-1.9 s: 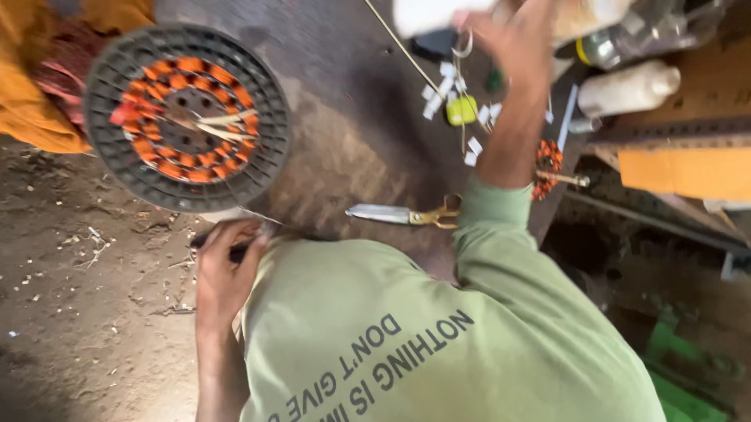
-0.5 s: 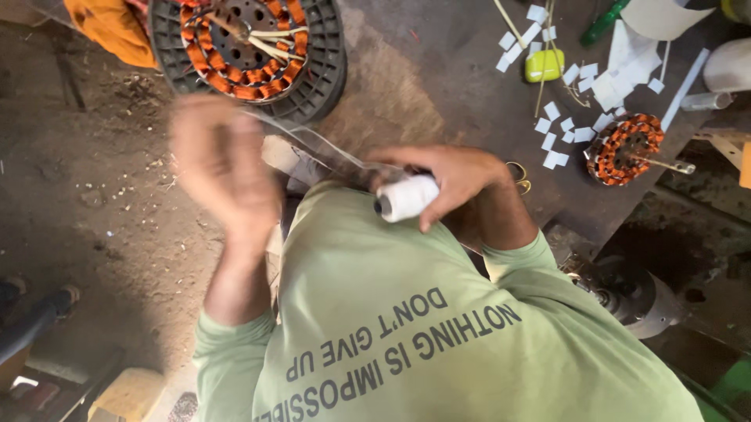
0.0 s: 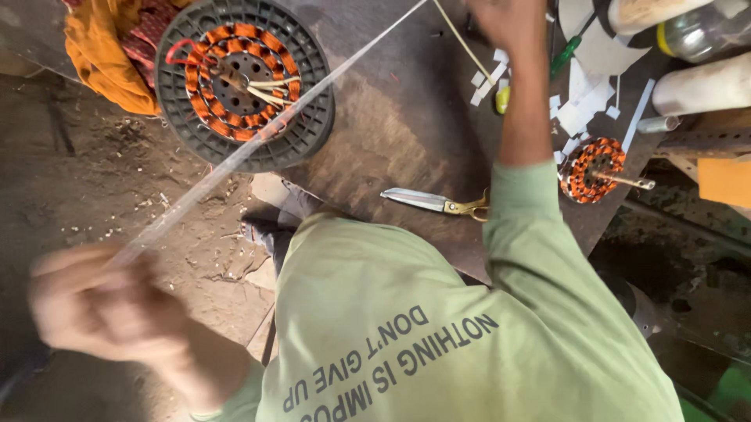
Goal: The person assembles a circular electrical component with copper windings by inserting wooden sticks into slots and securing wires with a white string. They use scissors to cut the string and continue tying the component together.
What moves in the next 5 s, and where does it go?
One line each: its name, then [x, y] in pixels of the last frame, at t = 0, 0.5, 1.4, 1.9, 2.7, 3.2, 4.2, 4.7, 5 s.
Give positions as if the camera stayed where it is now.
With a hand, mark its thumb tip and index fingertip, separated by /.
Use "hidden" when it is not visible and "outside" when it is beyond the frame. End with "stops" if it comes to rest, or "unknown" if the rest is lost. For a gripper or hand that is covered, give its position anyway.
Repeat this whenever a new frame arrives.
large copper-wound stator with red and black leads: [242, 82] [242, 82] [242, 82] [242, 82] [242, 82] [242, 82] [266, 120] [263, 126] [253, 130]
round grey ribbed plastic stand: [244, 86] [244, 86] [244, 86] [244, 86] [244, 86] [244, 86] [278, 115] stops
brass-handled scissors: [446, 205] [446, 205] [400, 134] outside [397, 13] stops
length of white string: [282, 121] [350, 84] [338, 74] [349, 73] [311, 176] [297, 188] [334, 107] [299, 119] [275, 133]
left hand: [121, 274]/[143, 263] [319, 198]/[311, 200] [287, 202]/[284, 201] [295, 213]/[290, 212] [299, 242]/[290, 243] [280, 204]/[273, 202] [303, 188]/[213, 88] [303, 186]/[215, 92] [301, 188]/[212, 94]

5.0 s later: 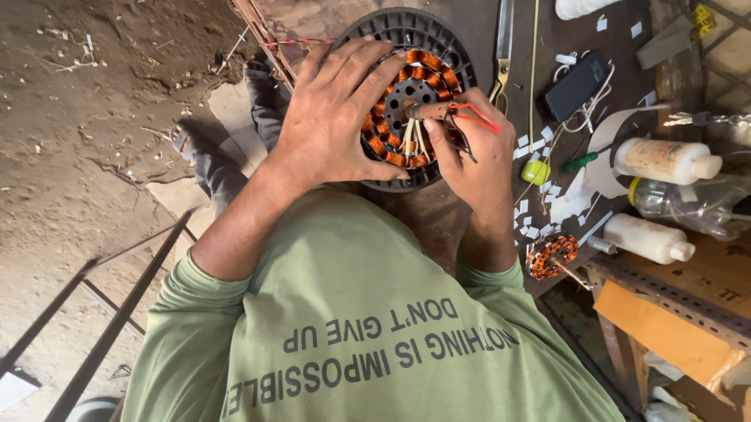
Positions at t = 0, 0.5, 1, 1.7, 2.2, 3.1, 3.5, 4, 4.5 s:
large copper-wound stator with red and black leads: [408, 108] [410, 106] [431, 103] [431, 103] [431, 103] [431, 103] [425, 102] [447, 97] [447, 97]
length of white string: [422, 122] [418, 122] [422, 111] [382, 158] [408, 155] [437, 124] [441, 138] [461, 143] [458, 137]
left hand: [396, 176]/[400, 54] [401, 124]/[402, 109] [386, 96]/[384, 81] [420, 133]/[412, 125] [435, 152]/[431, 151] [418, 128]/[415, 123] [397, 120]/[393, 107] [424, 165]/[417, 168] [381, 142]/[380, 147]
right hand: [430, 120]/[429, 112] [429, 124]/[433, 115] [454, 129]/[457, 111] [387, 223]/[370, 212] [445, 142]/[451, 140] [472, 122]/[475, 125] [522, 172]/[496, 171] [535, 144]/[506, 148] [539, 130]/[517, 142]

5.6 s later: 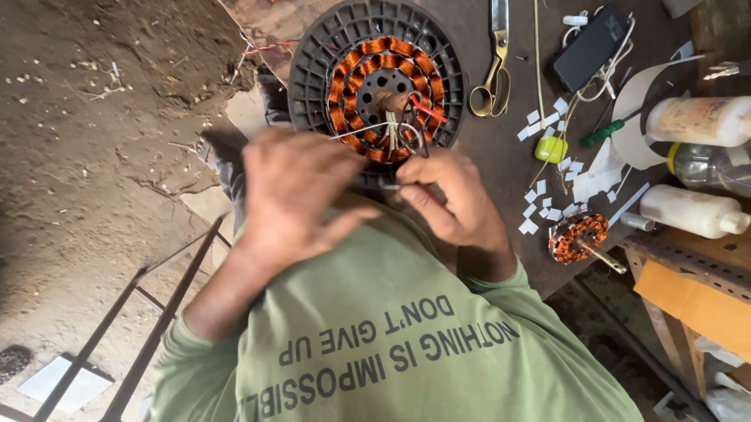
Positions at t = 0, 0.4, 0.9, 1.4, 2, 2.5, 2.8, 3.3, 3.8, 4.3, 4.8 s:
large copper-wound stator with red and black leads: [385, 100] [384, 90] [379, 94] [378, 98] [372, 95] [369, 106] [377, 106] [373, 104] [373, 104] [373, 104] [364, 110]
length of white string: [381, 127] [374, 131] [375, 142] [369, 147] [364, 139] [350, 143] [345, 149] [360, 277] [375, 192] [389, 146] [384, 156]
left hand: [348, 203]/[328, 172] [403, 205]/[404, 181] [382, 173]/[388, 170] [379, 171]/[397, 165] [372, 180]/[377, 174] [336, 164]/[300, 122] [302, 178]/[300, 169] [287, 347]/[276, 330] [369, 216]/[368, 205] [366, 148]/[356, 135] [348, 147]/[341, 116]
right hand: [407, 184]/[409, 174] [424, 199]/[423, 197] [421, 140]/[428, 135] [411, 142]/[416, 129] [397, 132]/[394, 113] [411, 134]/[406, 111] [428, 126]/[437, 114] [359, 268]/[347, 260] [387, 204]/[396, 198] [410, 149]/[424, 138] [398, 146]/[410, 141]

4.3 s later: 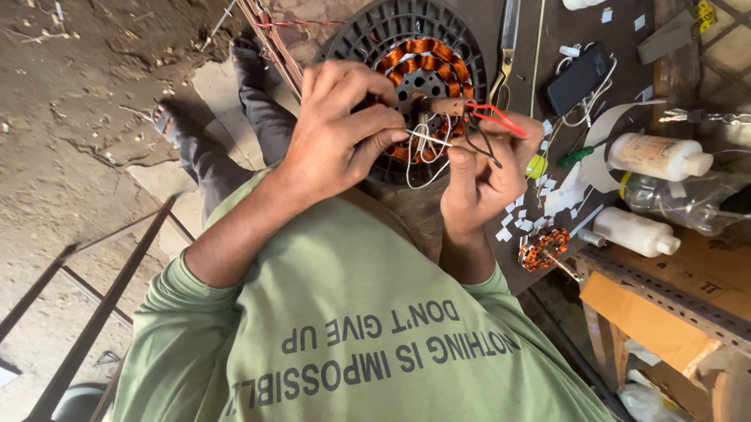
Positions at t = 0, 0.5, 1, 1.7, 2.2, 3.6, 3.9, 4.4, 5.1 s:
large copper-wound stator with red and black leads: [422, 96] [412, 99] [410, 100] [411, 96] [403, 92] [430, 93] [435, 95] [423, 113] [481, 180]
length of white string: [427, 141] [417, 150] [413, 149] [411, 142] [401, 150] [424, 158] [390, 173] [451, 166] [462, 237]
left hand: [402, 139]/[396, 124] [380, 134]/[382, 101] [381, 135]/[385, 100] [376, 131]/[379, 98] [384, 146]/[387, 97] [461, 67]/[457, 44] [414, 15]/[448, 26] [377, 25]/[478, 39] [522, 174]/[514, 102]
right hand: [449, 146]/[462, 137] [438, 142]/[443, 138] [425, 141]/[434, 144] [420, 125]/[428, 126] [406, 117]/[416, 112] [436, 169]/[525, 101] [525, 179]/[558, 151] [501, 165]/[531, 162] [497, 263]/[521, 195]

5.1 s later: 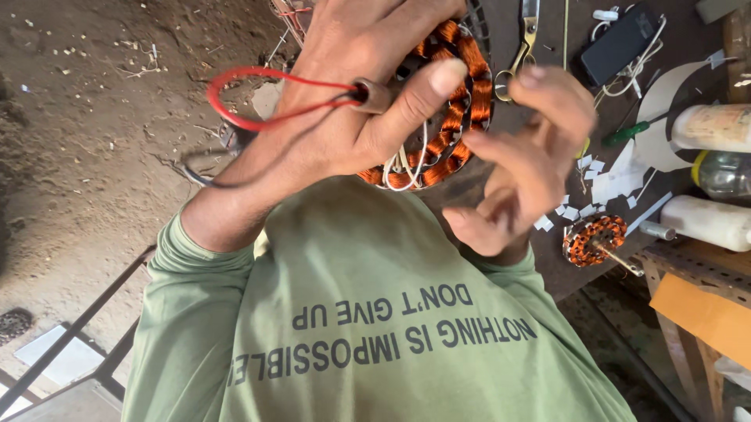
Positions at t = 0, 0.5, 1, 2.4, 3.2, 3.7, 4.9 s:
large copper-wound stator with red and black leads: [411, 100] [420, 94] [421, 89] [435, 90] [351, 79] [366, 70] [447, 55]
length of white string: [405, 170] [403, 177] [419, 164] hidden [414, 98] [450, 116] [432, 138]
left hand: [448, 85]/[446, 18] [459, 132]/[437, 9] [455, 138]/[437, 0] [470, 137]/[442, 20] [329, 4]/[365, 30] outside/[360, 7] [475, 68]/[448, 21]
right hand: [459, 206]/[484, 133] [418, 147]/[429, 114] [425, 161]/[443, 117] [414, 137]/[426, 132] [409, 136]/[438, 115] [519, 140]/[528, 135] [447, 96]/[434, 87]

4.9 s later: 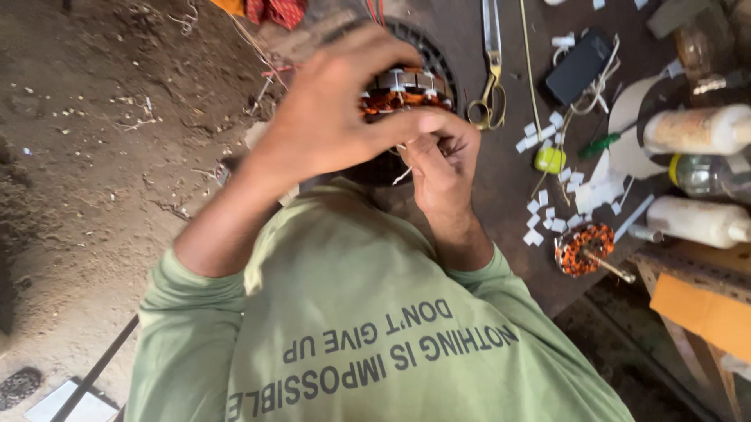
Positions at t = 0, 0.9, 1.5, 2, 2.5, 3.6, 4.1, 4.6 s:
large copper-wound stator with red and black leads: [401, 100] [409, 99] [408, 101] [405, 100] [408, 103] [409, 98] [418, 78] [414, 82]
length of white string: [404, 170] [408, 131] [412, 127] [409, 128] [409, 129] [398, 134] [415, 102] hidden
left hand: [425, 110]/[400, 71] [398, 90]/[409, 50] [399, 90]/[411, 43] [388, 90]/[407, 47] [434, 84]/[424, 39] [444, 92]/[428, 57] [440, 111]/[410, 97] [428, 115]/[418, 112]
right hand: [412, 132]/[399, 125] [412, 145]/[393, 133] [417, 139]/[399, 128] [414, 144]/[396, 132] [412, 146]/[396, 135] [402, 160]/[390, 143] [409, 148]/[405, 144] [399, 155]/[397, 144]

